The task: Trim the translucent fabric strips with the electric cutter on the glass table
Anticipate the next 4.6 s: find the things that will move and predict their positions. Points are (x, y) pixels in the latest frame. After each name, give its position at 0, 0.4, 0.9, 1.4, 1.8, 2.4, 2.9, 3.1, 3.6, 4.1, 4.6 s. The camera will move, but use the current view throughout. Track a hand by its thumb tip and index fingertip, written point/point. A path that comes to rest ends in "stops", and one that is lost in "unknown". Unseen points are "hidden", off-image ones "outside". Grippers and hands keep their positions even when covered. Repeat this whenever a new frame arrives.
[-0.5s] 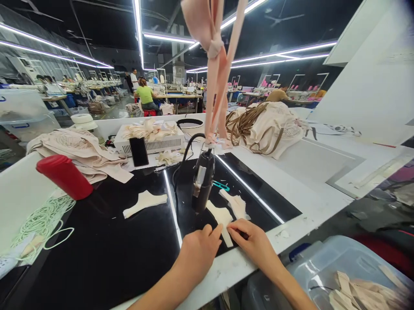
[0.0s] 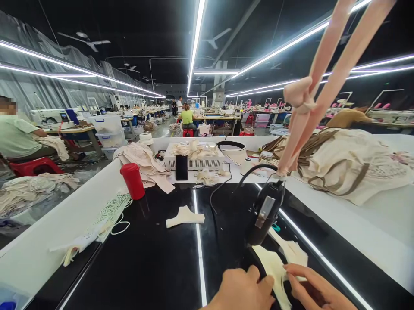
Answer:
translucent fabric strip: hidden hidden (255, 295) (255, 277) (243, 272) (220, 287) (202, 300) (200, 296) (191, 286) (189, 280) (190, 272)
left hand: (273, 304)/(268, 286) (272, 300)/(271, 288) (240, 256)/(255, 279) (245, 267)/(238, 273) (240, 266)/(238, 270) (218, 275)/(216, 286) (208, 278)/(204, 289) (201, 268)/(195, 277) (192, 263)/(187, 267) (188, 261)/(188, 266) (188, 254)/(190, 259)

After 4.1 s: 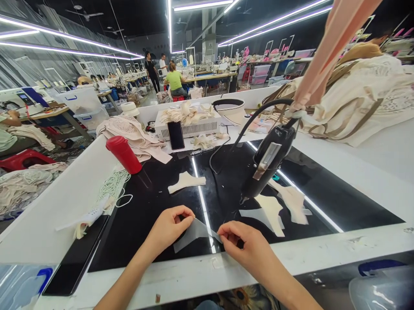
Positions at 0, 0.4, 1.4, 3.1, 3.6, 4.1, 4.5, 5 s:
translucent fabric strip: (196, 232) (198, 224) (192, 226) stops
right hand: (224, 238)/(219, 242) (224, 232)/(217, 236) (286, 191)/(283, 188) unknown

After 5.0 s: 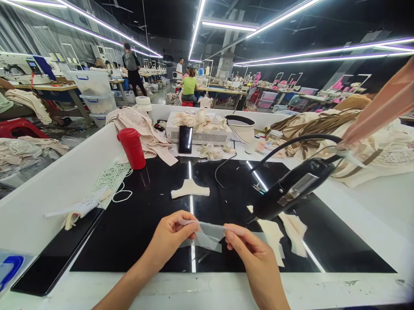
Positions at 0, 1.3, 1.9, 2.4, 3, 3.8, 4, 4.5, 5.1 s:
translucent fabric strip: (191, 242) (191, 242) (191, 242) (191, 242) (191, 242) (197, 236) (195, 235) stops
translucent fabric strip: (208, 235) (209, 230) (210, 227) (208, 241) (202, 255) (197, 234) (195, 233) stops
left hand: (200, 224)/(198, 227) (197, 217)/(188, 226) (194, 216)/(185, 224) (190, 218)/(185, 225) (197, 237)/(196, 252) (195, 230)/(193, 232) (188, 230)/(185, 234) (188, 233)/(185, 240) (185, 233)/(184, 240)
right hand: (227, 232)/(223, 228) (233, 229)/(231, 239) (231, 232)/(233, 245) (228, 259)/(221, 268) (212, 240)/(208, 248) (206, 236)/(201, 238) (205, 236)/(197, 232) stops

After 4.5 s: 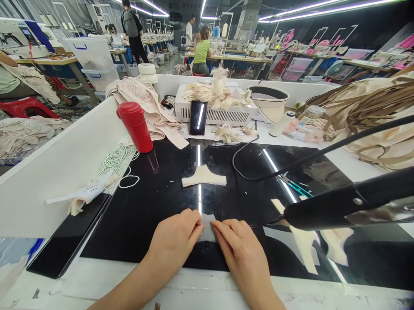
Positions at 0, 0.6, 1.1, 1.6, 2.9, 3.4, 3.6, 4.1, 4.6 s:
black electric cutter: (353, 201) (353, 201) (353, 201) (353, 201) (303, 194) (291, 189) (291, 189) (282, 188) (281, 186)
translucent fabric strip: (207, 230) (207, 230) hidden hidden (228, 241) stops
translucent fabric strip: (207, 227) (207, 227) (210, 218) (210, 218) (228, 241) stops
left hand: (201, 225)/(196, 232) (197, 224)/(195, 231) (210, 233)/(214, 237) (205, 233)/(212, 231) (215, 242)/(219, 230) (212, 240)/(218, 230) (205, 239)/(218, 230) (204, 238)/(218, 229) (212, 240)/(218, 229)
right hand: (217, 229)/(211, 223) (218, 228)/(211, 224) (219, 228)/(211, 223) (218, 227)/(210, 221) (262, 213)/(272, 180) (252, 199)/(264, 178) (252, 199)/(263, 177) (247, 197)/(258, 176) (248, 197)/(259, 175)

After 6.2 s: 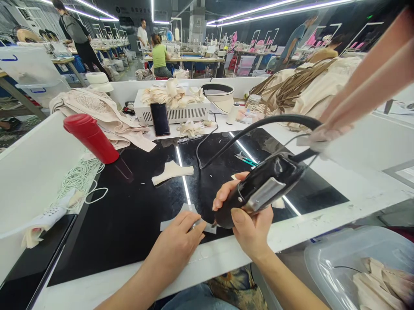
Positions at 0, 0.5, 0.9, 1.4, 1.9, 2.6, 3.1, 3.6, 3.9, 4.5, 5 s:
black electric cutter: (260, 189) (269, 192) (275, 189) (270, 193) (271, 198) (269, 191) (212, 185) (192, 177) (193, 178) (190, 190) (215, 177)
translucent fabric strip: (188, 212) (186, 213) (186, 213) (185, 213) (187, 215) (191, 221) (181, 222) hidden hidden hidden (187, 222)
translucent fabric strip: (188, 212) (186, 213) (186, 213) (185, 213) (187, 215) (191, 221) (181, 222) (178, 227) (177, 228) (172, 232) (187, 222)
left hand: (202, 232)/(207, 227) (209, 236)/(214, 229) (208, 240)/(215, 233) (208, 241)/(216, 234) (207, 243)/(216, 236) (166, 232)/(169, 229) (165, 231)/(166, 228) (167, 232)/(167, 224) (163, 233)/(167, 222) (153, 232)/(167, 226) (156, 240)/(174, 231)
right hand: (229, 207)/(239, 180) (236, 211)/(244, 184) (243, 204)/(251, 179) (240, 205)/(247, 183) (240, 211)/(245, 186) (238, 202)/(244, 179) (189, 202)/(197, 177) (164, 203)/(176, 178) (165, 200)/(176, 178) (167, 205)/(176, 182) (187, 198)/(193, 176)

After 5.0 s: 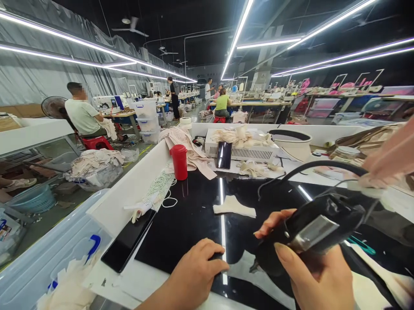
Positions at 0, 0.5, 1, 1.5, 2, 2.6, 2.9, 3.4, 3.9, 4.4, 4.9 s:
black electric cutter: (314, 230) (319, 233) (330, 237) (328, 237) (318, 231) (324, 244) (325, 248) (324, 252) (356, 244) (327, 233) (321, 232)
translucent fabric strip: (246, 269) (250, 276) (252, 278) (256, 282) (254, 281) (252, 280) (249, 281) (244, 279) (242, 258) (243, 263) (241, 263)
translucent fabric strip: (246, 269) (250, 276) (252, 278) (256, 282) (253, 276) (252, 280) (249, 281) (244, 279) (242, 258) (243, 263) (241, 263)
left hand: (209, 269)/(230, 270) (222, 282)/(235, 285) (229, 269)/(239, 266) (239, 300)/(255, 266) (241, 305)/(255, 263) (243, 308)/(256, 260) (241, 307)/(257, 258) (241, 305)/(254, 267) (217, 230)/(225, 237) (250, 301)/(255, 261) (245, 301)/(253, 260)
right hand: (273, 238)/(280, 219) (278, 240)/(289, 217) (288, 238)/(302, 219) (287, 241)/(300, 221) (280, 234)/(294, 217) (284, 248)/(295, 225) (284, 252)/(293, 229) (284, 256)/(294, 232) (310, 242)/(322, 225) (289, 234)/(302, 217) (283, 234)/(296, 217)

